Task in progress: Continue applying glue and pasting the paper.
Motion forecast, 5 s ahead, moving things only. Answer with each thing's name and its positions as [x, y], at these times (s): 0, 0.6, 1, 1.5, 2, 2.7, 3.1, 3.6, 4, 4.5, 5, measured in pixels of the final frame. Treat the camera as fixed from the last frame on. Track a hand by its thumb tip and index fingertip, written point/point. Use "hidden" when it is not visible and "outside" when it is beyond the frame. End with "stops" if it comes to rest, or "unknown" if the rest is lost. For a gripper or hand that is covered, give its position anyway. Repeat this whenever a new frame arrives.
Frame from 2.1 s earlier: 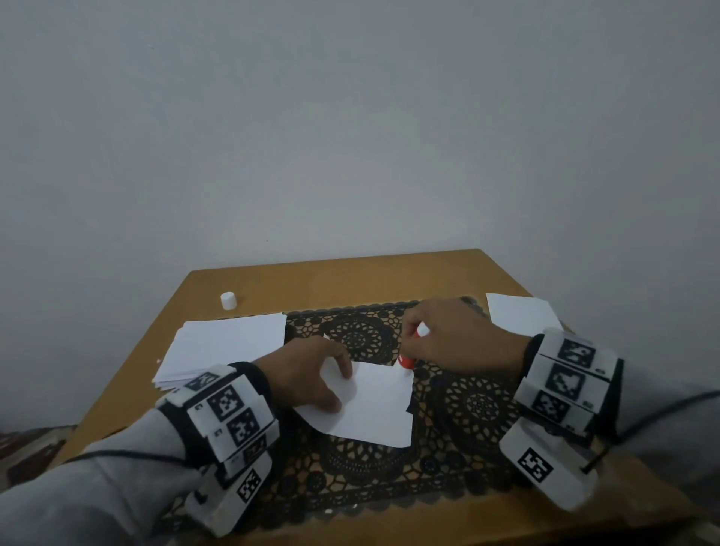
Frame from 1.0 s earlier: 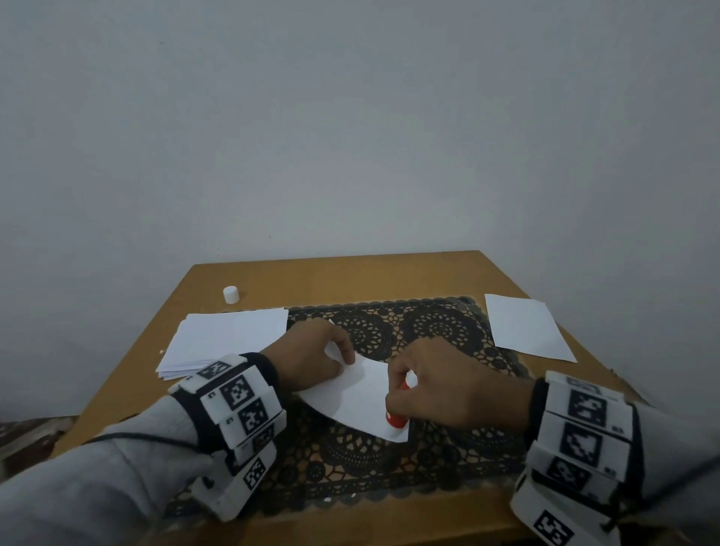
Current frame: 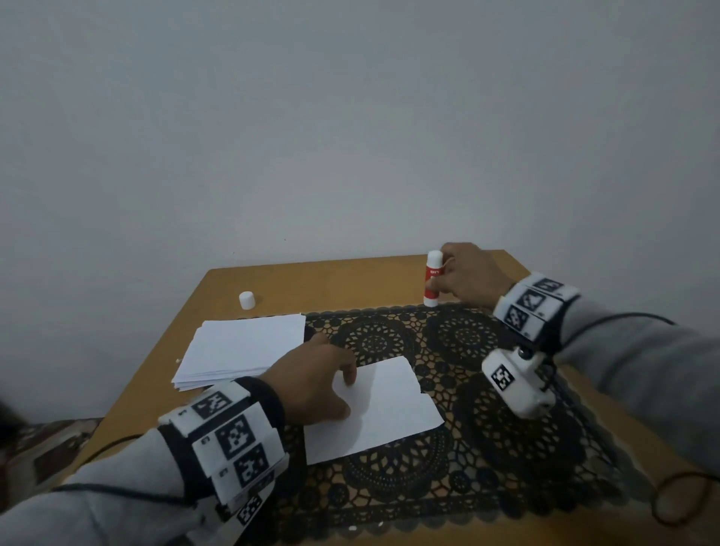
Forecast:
white paper sheet: [583, 336] [583, 336] [583, 336] [598, 340] [588, 314] [386, 375] [366, 390] [368, 413] stops
left hand: [357, 408]/[361, 378] [366, 407]/[374, 376] [373, 396]/[383, 368] [393, 416]/[404, 383] [389, 417]/[401, 386] [323, 366]/[327, 338] [313, 374]/[311, 363] [320, 392]/[297, 410] [318, 399]/[298, 414] [320, 404]/[300, 414] [323, 403]/[322, 397]
right hand: [425, 285]/[435, 270] [416, 282]/[429, 264] [539, 320]/[555, 302] [542, 330]/[579, 318] [570, 324]/[591, 311] [384, 404]/[377, 341] [416, 359]/[422, 371] [418, 384]/[436, 393] [416, 385]/[435, 396] [414, 387]/[434, 395] [408, 391]/[426, 387]

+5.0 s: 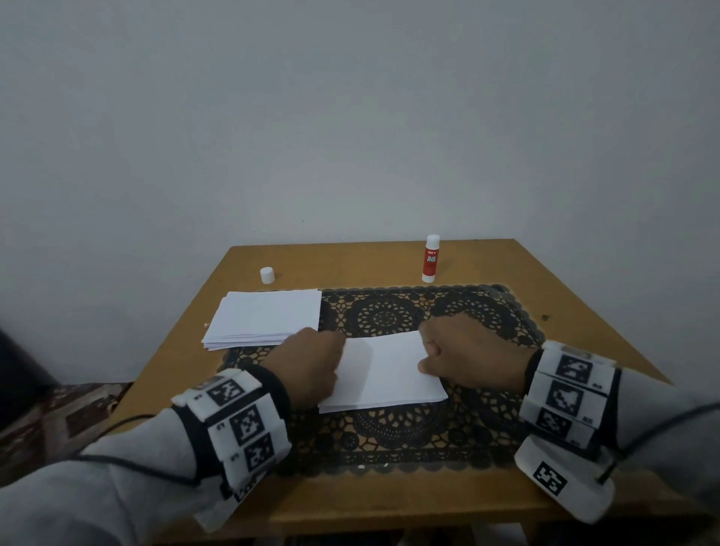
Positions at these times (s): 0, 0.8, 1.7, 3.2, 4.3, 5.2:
left hand: [337, 366]/[336, 361] [354, 396]/[348, 380] [399, 468]/[398, 392] [340, 389]/[354, 340] stops
right hand: [415, 360]/[432, 357] [417, 398]/[455, 384] [416, 392]/[450, 376] [364, 381]/[368, 334] [407, 442]/[401, 361] [405, 401]/[400, 344]

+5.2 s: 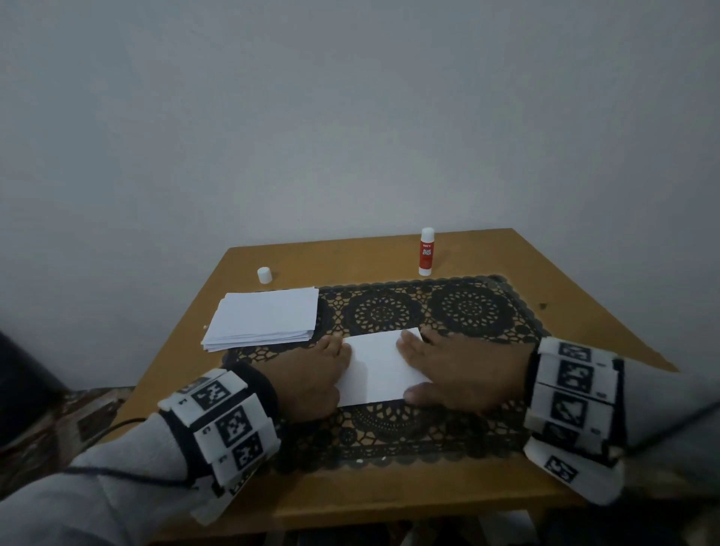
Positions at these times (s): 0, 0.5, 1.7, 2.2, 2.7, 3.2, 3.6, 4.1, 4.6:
white paper sheet: [376, 367] [376, 367] [351, 340] [259, 288] [266, 311] [271, 305] [272, 297] [337, 268] [386, 318]
stack of white paper: [263, 317] [263, 317] [263, 317] [263, 317] [263, 317] [267, 321] [267, 309] [335, 274] [386, 314]
left hand: [335, 387]/[350, 339] [370, 452]/[362, 377] [317, 313]/[327, 304] [237, 276]/[221, 274] [245, 309]/[221, 315] [251, 297]/[219, 295] [257, 298]/[240, 293] [318, 270]/[290, 220] [338, 311]/[344, 286]
right hand: [402, 394]/[396, 339] [407, 381]/[400, 328] [391, 330]/[402, 322] [308, 295]/[311, 300] [306, 307]/[319, 300] [309, 301]/[319, 300] [324, 304]/[327, 308] [375, 283]/[364, 258] [427, 312]/[412, 288]

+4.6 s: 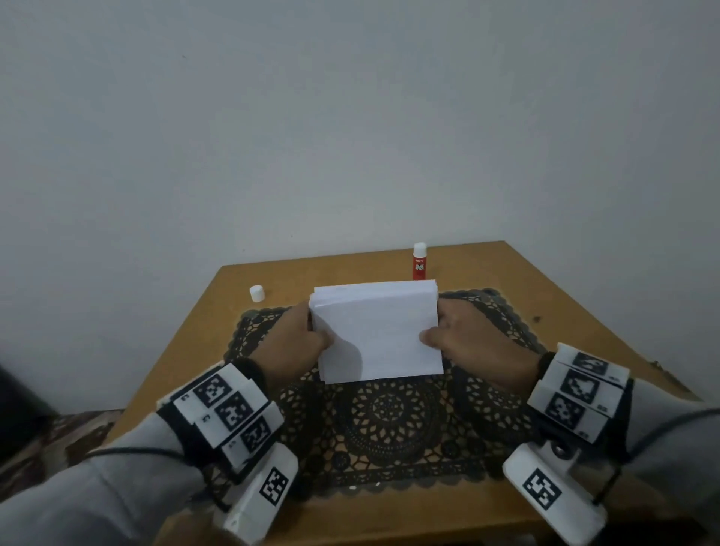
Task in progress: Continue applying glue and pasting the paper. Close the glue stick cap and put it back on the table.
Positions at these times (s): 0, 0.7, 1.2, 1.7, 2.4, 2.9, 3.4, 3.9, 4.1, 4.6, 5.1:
red and white glue stick: [420, 266] [420, 266] [420, 266] [420, 266] [396, 265] [354, 283] [369, 286] [358, 301] [354, 300] [353, 304] [357, 306]
white paper sheet: [378, 337] [378, 349] [378, 351] stops
stack of white paper: [377, 332] [378, 353] [378, 355] stops
left hand: [329, 330]/[336, 304] [338, 358]/[327, 353] [325, 352]/[322, 357] [326, 349]/[325, 352] [322, 302]/[316, 295] [358, 281]/[360, 290] [371, 279]/[375, 292] [361, 289]/[363, 303] stops
right hand: [419, 329]/[404, 305] [423, 350]/[437, 359] [421, 348]/[437, 354] [427, 273]/[440, 267] [388, 275]/[394, 274] [358, 309]/[356, 313] [359, 322]/[362, 325] [363, 336]/[373, 330] [366, 328]/[375, 335] [360, 334]/[377, 331] [356, 348]/[377, 331]

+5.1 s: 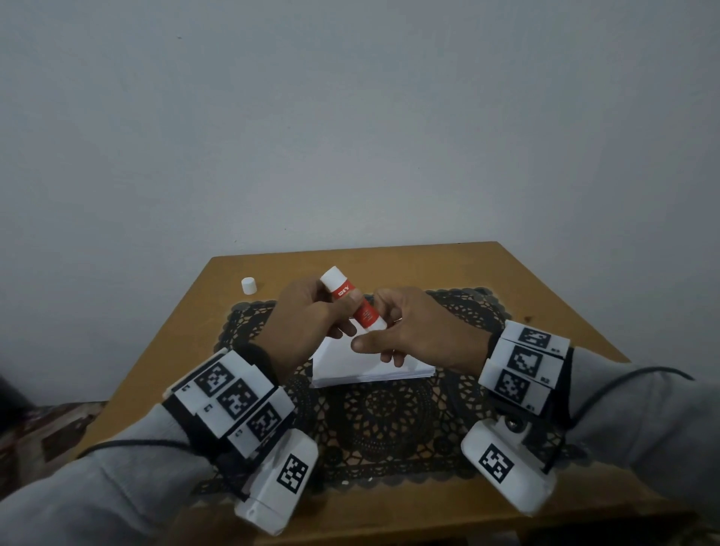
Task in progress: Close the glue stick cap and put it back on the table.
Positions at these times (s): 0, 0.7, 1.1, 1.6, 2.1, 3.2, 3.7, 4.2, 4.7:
red and white glue stick: [353, 301] [346, 296] [340, 300] [348, 293] [349, 284] [370, 300] [375, 298] [371, 306] [381, 292]
small white glue cap: [249, 286] [249, 286] [249, 286] [249, 286] hidden [335, 285] [340, 282] [335, 294] [340, 284]
left hand: [357, 289]/[358, 301] [349, 285]/[351, 297] [343, 289]/[345, 300] [356, 290]/[343, 303] [262, 293]/[265, 274] [350, 275]/[343, 288] [335, 286]/[344, 278] [337, 293]/[324, 310] [349, 279]/[331, 314]
right hand: [351, 343]/[373, 327] [352, 319]/[348, 328] [350, 327]/[353, 336] [349, 310]/[347, 313] [353, 299]/[353, 301] [376, 309]/[377, 312] [384, 300]/[379, 312] [382, 304]/[372, 322] [383, 298]/[380, 297]

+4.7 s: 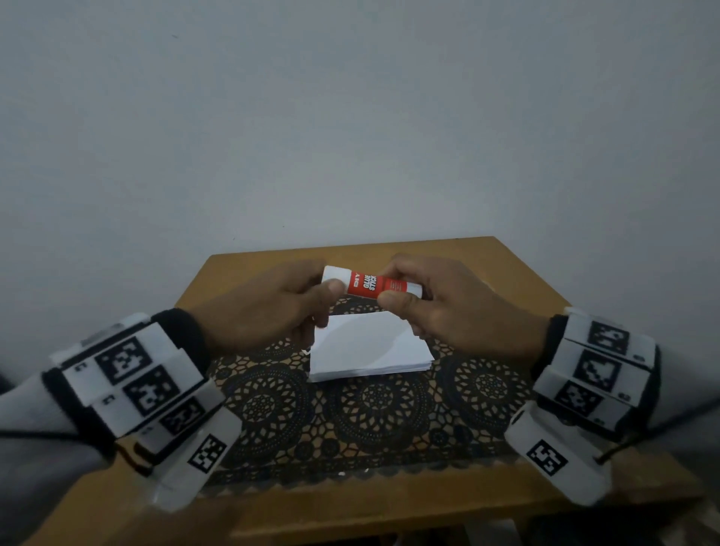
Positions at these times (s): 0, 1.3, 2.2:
small white glue cap: [335, 278] [356, 262] [360, 264]
left hand: [343, 274]/[327, 308] [291, 304]/[305, 306] [303, 318]/[314, 322]
right hand: [377, 292]/[375, 291] [354, 291]/[359, 274] [361, 296]/[370, 275]

